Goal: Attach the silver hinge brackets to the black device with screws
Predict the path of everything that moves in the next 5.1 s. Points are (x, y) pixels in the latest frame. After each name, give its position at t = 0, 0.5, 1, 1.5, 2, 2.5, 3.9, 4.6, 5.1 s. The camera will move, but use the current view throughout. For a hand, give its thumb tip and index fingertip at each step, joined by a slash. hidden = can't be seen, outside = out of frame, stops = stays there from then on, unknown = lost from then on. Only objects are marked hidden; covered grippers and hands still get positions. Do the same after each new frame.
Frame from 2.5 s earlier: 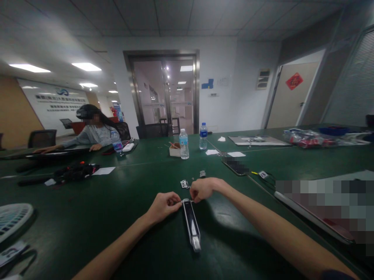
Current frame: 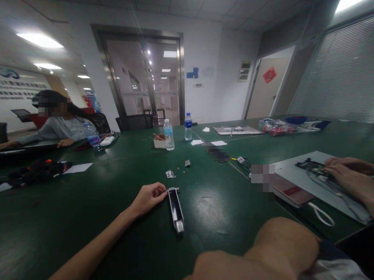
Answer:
silver hinge bracket: (169, 174) (169, 174) (169, 174) (169, 174) (169, 174) (167, 175) (161, 176) stops
right hand: (317, 186)/(307, 203) (325, 170)/(321, 179) unknown

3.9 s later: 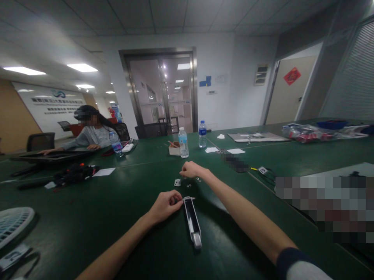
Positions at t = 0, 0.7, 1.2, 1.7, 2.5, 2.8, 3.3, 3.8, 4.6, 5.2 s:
left hand: (183, 202)/(183, 201) (183, 203)/(183, 201) (182, 203)/(182, 202) (183, 199)/(181, 199) (176, 198)/(175, 202) (178, 200)/(178, 205) (178, 200)/(177, 205) (178, 201)/(179, 205) (180, 202)/(181, 204) (180, 201)/(182, 203)
right hand: (182, 175)/(184, 177) (185, 180)/(186, 177) (180, 185)/(180, 186) (186, 189)/(185, 192) (185, 188)/(187, 195) (185, 190)/(187, 195) (185, 190)/(187, 195) (185, 190)/(186, 195) (186, 190)/(186, 195) (195, 175)/(193, 174)

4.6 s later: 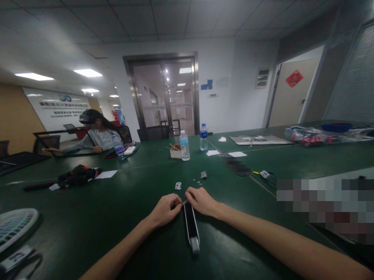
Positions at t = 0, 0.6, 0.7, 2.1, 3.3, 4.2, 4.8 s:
right hand: (187, 193)/(187, 199) (196, 178)/(194, 177) (196, 178)/(195, 177) (192, 191)/(193, 195) (199, 201)/(199, 205) stops

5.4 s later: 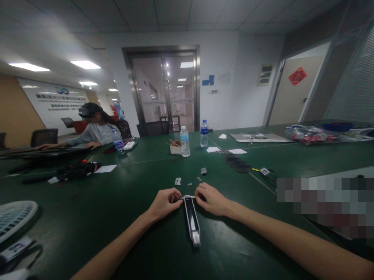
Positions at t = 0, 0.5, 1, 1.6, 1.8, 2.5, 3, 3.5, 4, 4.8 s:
silver hinge bracket: (178, 181) (178, 181) (178, 181) (178, 181) (178, 181) (177, 181) (171, 192) (166, 199) (173, 200) (173, 200)
silver hinge bracket: (203, 171) (203, 171) (203, 171) (203, 171) (203, 171) (203, 171) (203, 185) (201, 196) stops
left hand: (182, 201)/(182, 199) (182, 201)/(182, 200) (181, 201)/(182, 199) (182, 201)/(184, 199) (182, 201)/(185, 198) (177, 180)/(177, 172) (174, 197)/(174, 192) (173, 205)/(172, 200) (179, 206)/(177, 201) (180, 205)/(177, 201)
right hand: (197, 198)/(197, 201) (197, 197)/(197, 200) (197, 198)/(197, 200) (197, 197)/(197, 200) (196, 197)/(196, 199) (203, 171)/(207, 173) (203, 189)/(201, 187) (203, 203)/(195, 193) (196, 202)/(194, 194) (196, 199)/(194, 193)

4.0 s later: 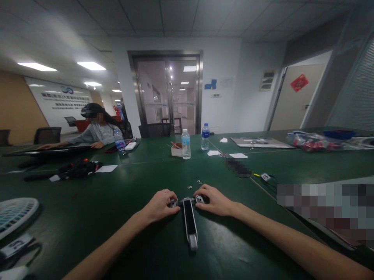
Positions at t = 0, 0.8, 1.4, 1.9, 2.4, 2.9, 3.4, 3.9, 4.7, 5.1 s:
small metal washer: (199, 181) (199, 181) (199, 181) (199, 181) (199, 181) (199, 181) (199, 182) (197, 188) (196, 199) (197, 198)
right hand: (197, 205)/(194, 197) (196, 202)/(194, 196) (196, 203)/(194, 198) (196, 200)/(194, 200) (199, 203)/(195, 201) (199, 202)/(195, 199) (203, 182)/(199, 178) (199, 188)/(197, 188) (198, 200)/(196, 200) (199, 200)/(198, 200)

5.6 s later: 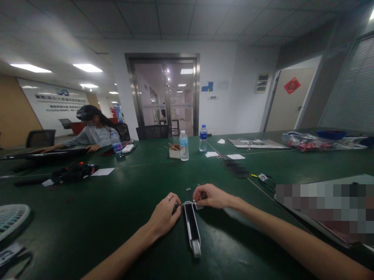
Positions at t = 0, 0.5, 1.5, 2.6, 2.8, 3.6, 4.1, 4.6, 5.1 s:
small metal washer: hidden (199, 185) (180, 200) hidden hidden hidden hidden hidden hidden
small metal nut: (189, 189) (189, 189) (189, 189) (189, 189) (189, 189) (189, 189) (193, 190) (197, 199) (197, 200)
right hand: (197, 206)/(195, 202) (203, 189)/(199, 184) (182, 201)/(180, 200) (201, 204)/(199, 204) (201, 204)/(199, 205) (198, 191)/(193, 187) (195, 191)/(194, 191) (201, 203)/(198, 201) (200, 205)/(199, 204)

